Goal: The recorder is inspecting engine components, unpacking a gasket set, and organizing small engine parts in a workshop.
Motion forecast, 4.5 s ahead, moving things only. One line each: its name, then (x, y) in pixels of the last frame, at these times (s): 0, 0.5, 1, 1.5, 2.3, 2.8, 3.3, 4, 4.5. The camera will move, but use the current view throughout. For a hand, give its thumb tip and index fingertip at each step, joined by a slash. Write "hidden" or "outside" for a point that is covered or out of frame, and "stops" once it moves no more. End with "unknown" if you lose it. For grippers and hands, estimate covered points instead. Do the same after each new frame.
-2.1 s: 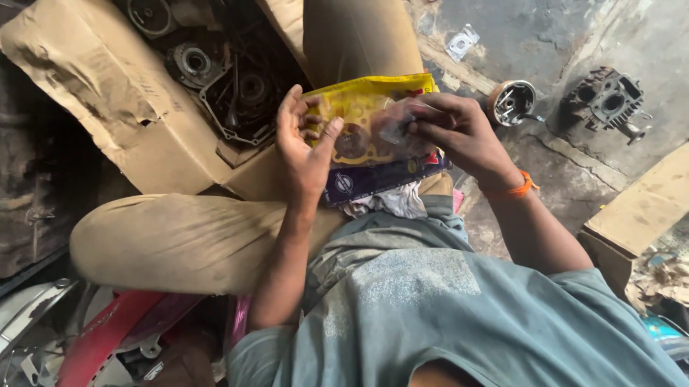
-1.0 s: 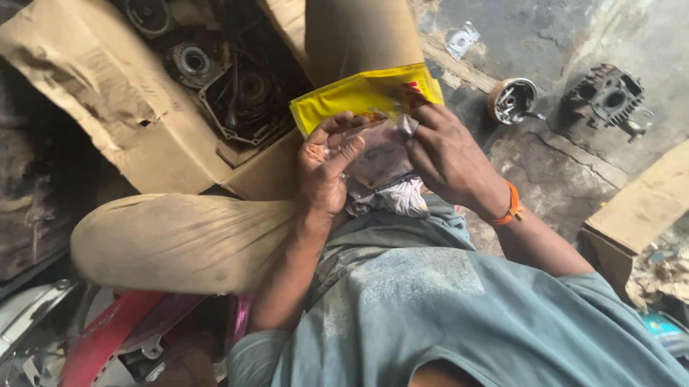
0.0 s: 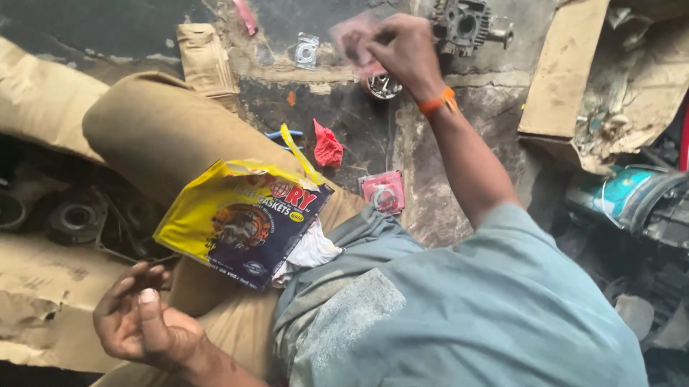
yellow Victory gasket pouch: (245, 220) (245, 220) (235, 221) (205, 235) (215, 229) (238, 213) (247, 236) (240, 263) (246, 268)
clear plastic packet of gaskets: (357, 43) (382, 9) stops
left hand: (150, 290)/(133, 280) (160, 276)/(140, 276) (247, 234)/(201, 222) (235, 235)/(205, 225) (231, 243)/(228, 238) (251, 228)/(242, 229) (227, 244)/(243, 235) (208, 262)/(203, 265) (215, 265)/(198, 251)
right hand: (370, 31)/(374, 29) (358, 38)/(373, 42) (318, 196)/(312, 174) (271, 175)/(263, 151) (302, 172)/(302, 141) (301, 190)/(288, 166) (314, 185)/(291, 177) (276, 242)/(238, 217) (305, 205)/(295, 167)

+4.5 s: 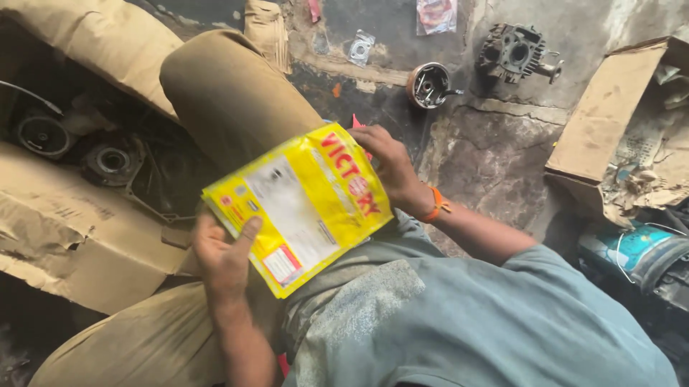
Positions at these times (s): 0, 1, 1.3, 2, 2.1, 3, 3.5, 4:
yellow Victory gasket pouch: (298, 206) (384, 185) (365, 135) outside outside outside outside outside
clear plastic packet of gaskets: (436, 16) (436, 16) (436, 16) (436, 16) (436, 16) (464, 9) (426, 24) (410, 21)
left hand: (251, 214)/(237, 198) (327, 247)/(345, 236) (262, 107)/(254, 103) (352, 12)/outside (343, 5)/outside (325, 7)/outside (336, 11)/(330, 3) (351, 14)/(349, 1)
right hand: (343, 176)/(342, 136) (384, 137)/(378, 121) (390, 139)/(394, 121) (384, 55)/(384, 59) (398, 50)/(394, 45) (477, 26)/(494, 12) (439, 50)/(442, 42) (428, 49)/(428, 35)

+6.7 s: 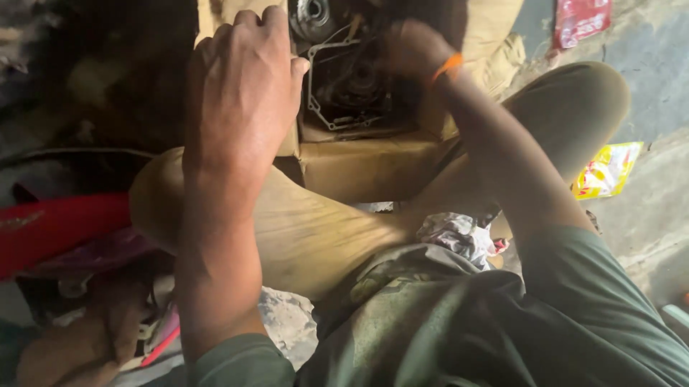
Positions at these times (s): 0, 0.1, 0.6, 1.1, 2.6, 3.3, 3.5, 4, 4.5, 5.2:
black crankcase cover with levers: (353, 84) (353, 84) (354, 80) (347, 77) (392, 101) (399, 190) (410, 194) outside (669, 163) (602, 160)
left hand: (302, 60)/(272, 25) (300, 53)/outside (307, 64)/(280, 26) (314, 71)/(289, 55) (281, 97)/(274, 99) (258, 197)/(249, 216) (237, 233)/(228, 267) (404, 33)/(365, 79) unknown
right hand: (378, 64)/(398, 52) (382, 70)/(396, 38) (400, 43)/(408, 42) (410, 15)/(402, 4) (400, 20)/outside (435, 23)/(432, 7) (441, 112)/(408, 70) (623, 148)/(602, 135) (634, 198)/(621, 166) (538, 175)/(534, 161)

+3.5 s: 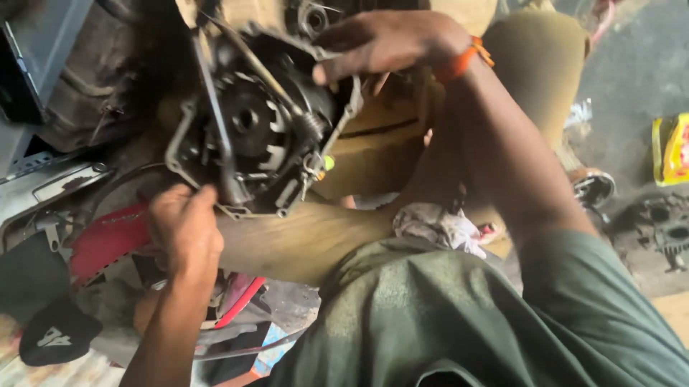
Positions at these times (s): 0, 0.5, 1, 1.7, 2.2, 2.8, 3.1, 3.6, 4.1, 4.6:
black crankcase cover with levers: (264, 118) (470, 62) (669, 102) (639, 127) (608, 145) stops
ignition switch with key and wires: hidden hidden hidden hidden (602, 155) (602, 155) (608, 153) (609, 150) (621, 164) (611, 172)
left hand: (210, 188)/(198, 210) outside/(193, 30) unknown
right hand: (321, 65)/(320, 45) (601, 91)/(577, 82) (688, 165)/(668, 128) (589, 162)/(582, 147) (572, 181)/(570, 182) (592, 168)/(612, 161) (607, 138)/(625, 137) (627, 149)/(627, 142) (640, 176)/(638, 159) (589, 184)/(616, 189)

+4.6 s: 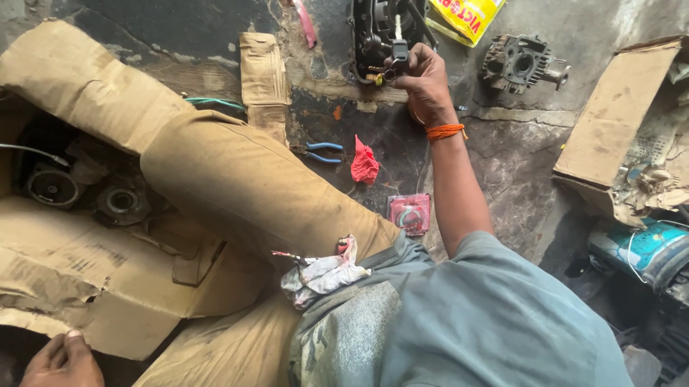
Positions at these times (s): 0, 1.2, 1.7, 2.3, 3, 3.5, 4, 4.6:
ignition switch with key and wires: (394, 58) (294, 3) (77, 202) hidden hidden hidden hidden hidden
starter motor with cable: hidden hidden hidden hidden (71, 199) (122, 231) (110, 225) (110, 225)
left hand: (73, 339)/(61, 346) (56, 321)/(42, 328) (37, 345)/(21, 346) (39, 341)/(17, 340) (55, 334)/(34, 331) (59, 330)/(40, 325) (63, 326)/(42, 321) (53, 331)/(28, 327)
right hand: (394, 81)/(412, 65) outside (70, 176)/(67, 180) (158, 197)/(160, 187) (85, 210)/(85, 207) (145, 247)/(139, 242) (187, 234)/(191, 227) (198, 109)/(188, 99)

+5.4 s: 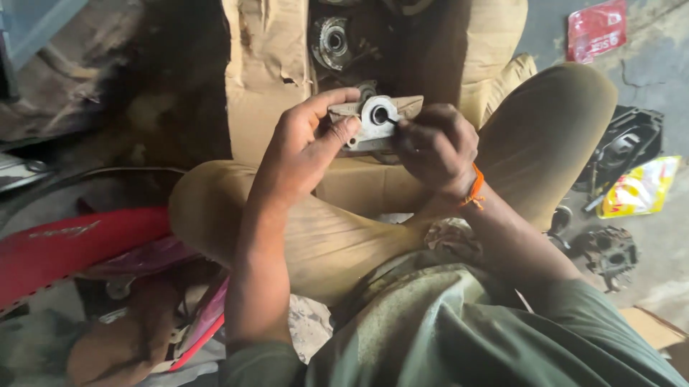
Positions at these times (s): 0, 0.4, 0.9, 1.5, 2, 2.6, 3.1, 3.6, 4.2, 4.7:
silver finned engine cover with round hole: (374, 118) (378, 118) (287, 82) (282, 85) (356, 93) (380, 213) (387, 210) stops
black bowl-shaped cover holding small parts: hidden hidden hidden outside (405, 95) (416, 135) (397, 124) (415, 130) stops
black ribbed cover with silver underside: hidden hidden hidden hidden (395, 76) (410, 126) (405, 124) (512, 103) (532, 130) (538, 140)
left hand: (358, 122)/(360, 96) (358, 122)/(365, 93) (258, 58)/(260, 45) (238, 36)/(262, 39) (343, 55)/(338, 42) (396, 181)/(387, 145) (395, 177)/(384, 140) (393, 182)/(381, 142) (391, 177)/(377, 136) (391, 177)/(374, 134)
right hand: (395, 130)/(404, 125) (423, 121)/(438, 100) (384, 28)/(387, 21) (406, 2)/(396, 14) (414, 122)/(410, 129) (434, 171)/(427, 175) (436, 188)/(458, 143) (562, 126)/(550, 123) (585, 140)/(575, 140) (588, 146)/(566, 144)

